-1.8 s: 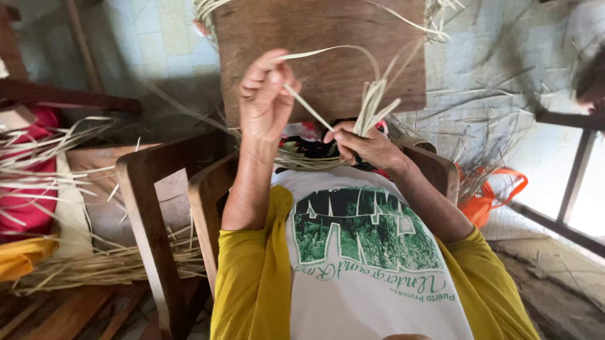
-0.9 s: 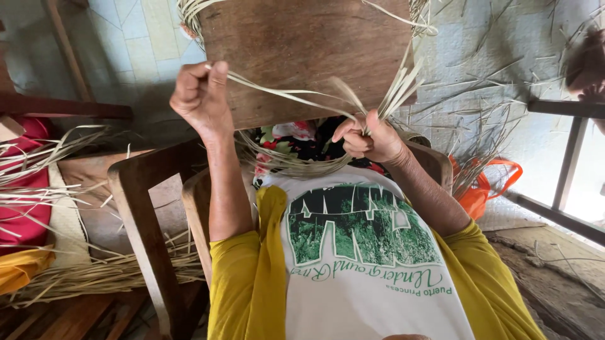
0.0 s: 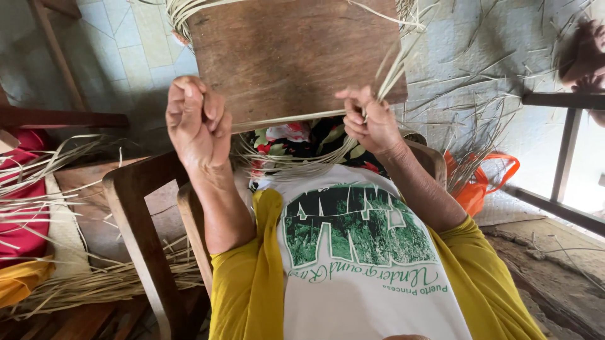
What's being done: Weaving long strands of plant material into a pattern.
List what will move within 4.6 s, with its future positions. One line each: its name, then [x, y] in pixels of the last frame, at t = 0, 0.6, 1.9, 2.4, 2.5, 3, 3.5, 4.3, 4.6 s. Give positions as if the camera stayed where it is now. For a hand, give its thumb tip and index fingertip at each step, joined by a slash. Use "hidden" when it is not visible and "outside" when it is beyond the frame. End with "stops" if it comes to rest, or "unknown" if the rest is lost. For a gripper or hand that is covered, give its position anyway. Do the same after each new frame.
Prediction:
bundle of pale dried leaf strips: [352, 140] [347, 138] [348, 134] [339, 132] [338, 132] [333, 132] [329, 143] [336, 114] [337, 113]
left hand: [186, 87]/[196, 90] [247, 140]/[224, 124] [334, 104]/[328, 65] [302, 56]/[302, 65] [292, 43]/[286, 45] [204, 24]/[283, 14] [329, 51]/[329, 63] [279, 42]/[294, 62] [275, 37]/[303, 36]
right hand: [364, 86]/[337, 97] [366, 81]/[365, 112] [332, 122]/[331, 139] [324, 138]/[337, 155] [323, 140]/[337, 155] [322, 146]/[340, 160] [322, 162]/[339, 168] [327, 118]/[346, 141] [330, 122]/[347, 139]

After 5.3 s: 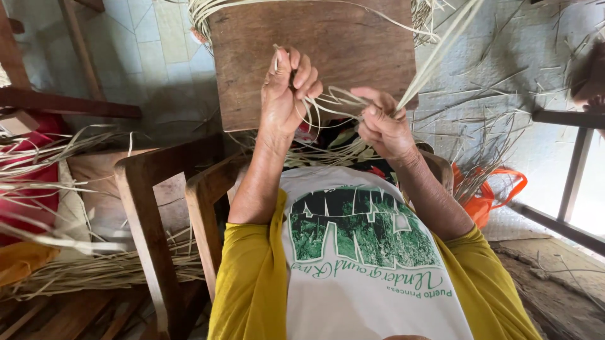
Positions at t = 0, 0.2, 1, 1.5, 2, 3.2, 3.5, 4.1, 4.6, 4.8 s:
bundle of pale dried leaf strips: [354, 123] [354, 122] [347, 121] [335, 120] [347, 127] [353, 129] [350, 126] [341, 122] [238, 57] [308, 80]
left hand: [283, 55]/[294, 70] [320, 72]/[327, 62] [278, 66]/[298, 79] [187, 72]/[211, 84] [368, 96]/[358, 64] [381, 109]/[378, 102] [362, 85]/[362, 83] [334, 90]/[332, 99] [52, 109]/[66, 128] [239, 105]/[246, 107]
right hand: [370, 109]/[357, 91] [378, 102]/[366, 100] [368, 104]/[349, 101] [365, 104]/[353, 91] [351, 134]/[343, 134] [369, 130]/[359, 156] [357, 135]/[343, 154] [327, 162]/[325, 147] [456, 117]/[491, 62] [376, 133]/[405, 69]

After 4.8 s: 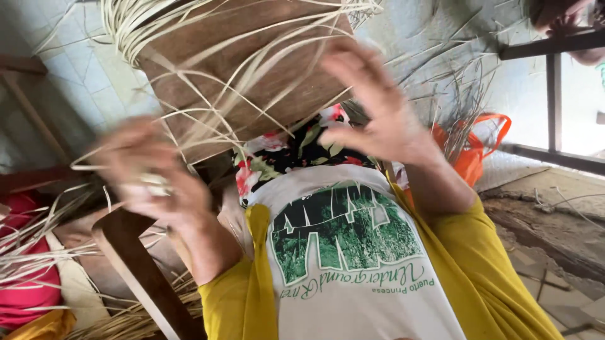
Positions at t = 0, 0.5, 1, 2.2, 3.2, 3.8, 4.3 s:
bundle of pale dried leaf strips: [222, 104] [241, 127] [296, 109] [131, 123] [278, 62] [282, 85] [281, 84]
left hand: [153, 152]/[164, 151] [1, 201]/[52, 210] [196, 135]/[198, 150] [228, 92]/[219, 90] [146, 98]/[144, 80] [290, 106]/[301, 70] [281, 110]/[302, 70]
right hand: [315, 133]/[320, 63] [375, 68]/[371, 74] [253, 158]/[241, 119] [290, 110]/[278, 90] outside/[428, 32] [380, 16]/[383, 47] [381, 15]/[382, 45]

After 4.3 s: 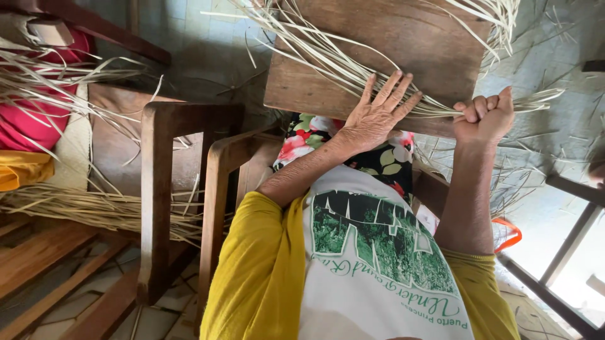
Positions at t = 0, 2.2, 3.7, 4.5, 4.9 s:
bundle of pale dried leaf strips: [388, 93] [390, 56] [407, 93] [401, 92] [399, 92]
left hand: [376, 114]/[421, 93] [295, 11]/outside [298, 48]/[283, 68] [373, 120]/[371, 83] [335, 92]/[320, 63]
right hand: [509, 90]/[494, 114] [520, 108]/[528, 117] [550, 102]/[521, 129] [558, 102]/[529, 132] [565, 104]/[533, 132]

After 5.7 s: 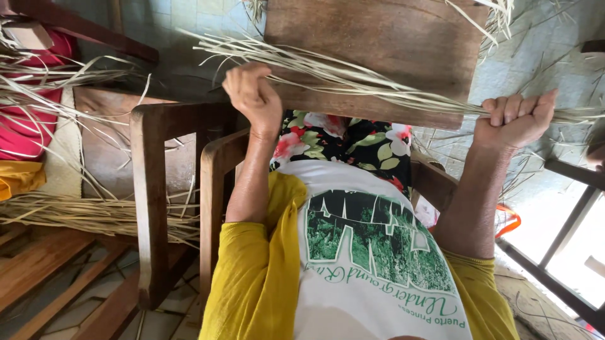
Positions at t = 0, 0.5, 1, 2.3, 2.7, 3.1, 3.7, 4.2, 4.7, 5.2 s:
bundle of pale dried leaf strips: [402, 94] [329, 144] [350, 134] [348, 152] [360, 154] [364, 152] [365, 145] [372, 144] [387, 145] [388, 140]
left hand: [253, 87]/[269, 75] [396, 138]/[392, 114] [376, 121]/[376, 138] [379, 72]/[387, 65] [392, 89]/[388, 76] [396, 94]/[392, 76] [368, 91]/[375, 69] [380, 87]/[382, 85] [396, 126]/[388, 125] [391, 117]/[385, 123]
right hand: [556, 90]/[524, 120] [437, 88]/[419, 117] [394, 114]/[373, 100] [383, 121]/[374, 123] [395, 113]/[377, 122] [398, 111]/[380, 119] [391, 115]/[383, 111] [394, 112]/[389, 113] [410, 103]/[409, 123] [441, 100]/[418, 105]

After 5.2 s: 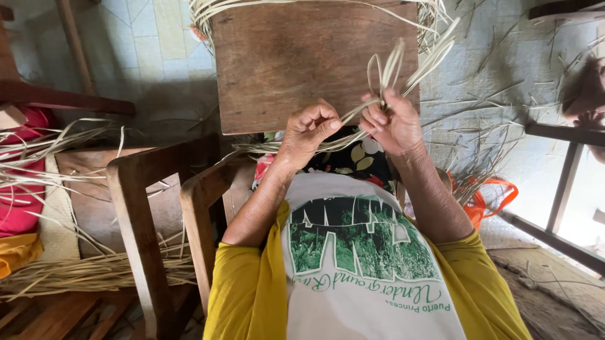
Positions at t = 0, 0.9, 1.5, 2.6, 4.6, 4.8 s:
bundle of pale dried leaf strips: [345, 141] [344, 154] [343, 154] [379, 149] [348, 1] [297, 64]
left hand: [339, 119]/[337, 126] [235, 72]/[243, 58] [335, 104]/[334, 100] [236, 45]/[247, 48] [47, 101]/[61, 98] [107, 92]/[119, 95]
right hand: [386, 93]/[366, 102] [358, 113]/[347, 120] [348, 118]/[355, 131] [392, 87]/[384, 104] [335, 6]/[319, 27] [281, 62]/[281, 90]

